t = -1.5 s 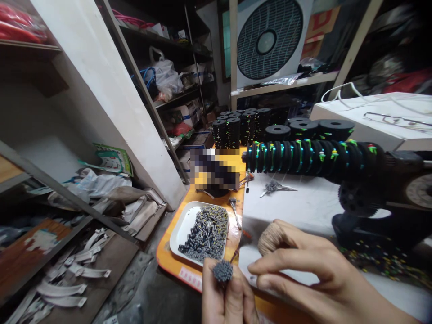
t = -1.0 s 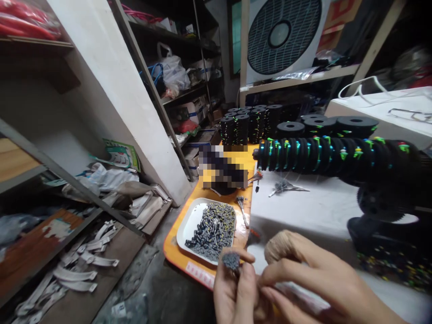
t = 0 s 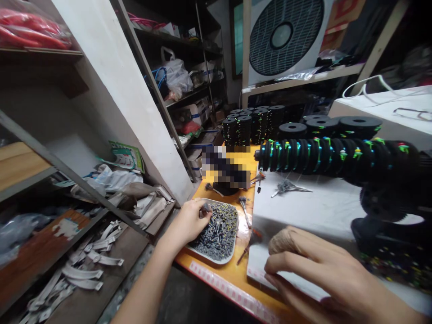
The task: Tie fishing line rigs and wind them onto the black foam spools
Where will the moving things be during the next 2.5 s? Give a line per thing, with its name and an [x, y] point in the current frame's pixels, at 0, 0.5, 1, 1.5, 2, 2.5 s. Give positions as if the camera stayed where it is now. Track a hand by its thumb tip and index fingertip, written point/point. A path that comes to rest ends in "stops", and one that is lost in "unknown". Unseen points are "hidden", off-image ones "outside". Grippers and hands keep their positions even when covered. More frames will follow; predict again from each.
bunch of grey rubber stoppers on wires: [206, 208] [220, 251] [222, 264] [222, 266] [223, 269] [225, 284]
small brass-tipped rig fitting: hidden hidden [262, 268] [265, 272] [269, 276] hidden
left hand: [209, 211]/[212, 214] [254, 254]/[243, 263] [264, 266]/[257, 265] [271, 268]/[257, 263] [273, 272]/[255, 259] [269, 281]/[262, 283]
right hand: [279, 269]/[273, 286] [288, 267]/[291, 288] [299, 281]/[297, 298] [296, 286]/[296, 301] [296, 281]/[297, 293] [275, 268]/[274, 282]

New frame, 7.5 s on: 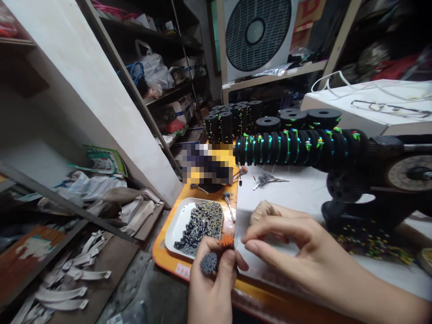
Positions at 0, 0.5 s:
bunch of grey rubber stoppers on wires: [209, 264] [218, 279]
bunch of orange stoppers on wires: [227, 241] [227, 250]
left hand: [233, 246]/[229, 255] [241, 252]/[236, 254]
right hand: [249, 242]/[246, 253] [250, 250]/[245, 262]

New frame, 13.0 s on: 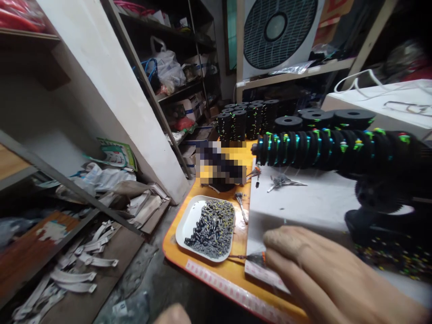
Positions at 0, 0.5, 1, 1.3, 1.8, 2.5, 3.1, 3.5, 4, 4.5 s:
bunch of grey rubber stoppers on wires: hidden [188, 228] [188, 218] [192, 239] [204, 249] [222, 273] [223, 277] [223, 277] [219, 273] [213, 273]
small dark rig sleeve with blue tip: hidden hidden hidden hidden [230, 255] [256, 277] [261, 281] [261, 282] [259, 282] hidden
right hand: [289, 284]/[256, 276] [270, 278]/[265, 292] [276, 262]/[269, 278] [286, 266]/[282, 290] [285, 266]/[284, 279] [293, 285]/[297, 307] [291, 285]/[300, 309] [291, 282]/[297, 307] [284, 289]/[291, 309] [270, 292]/[250, 274]

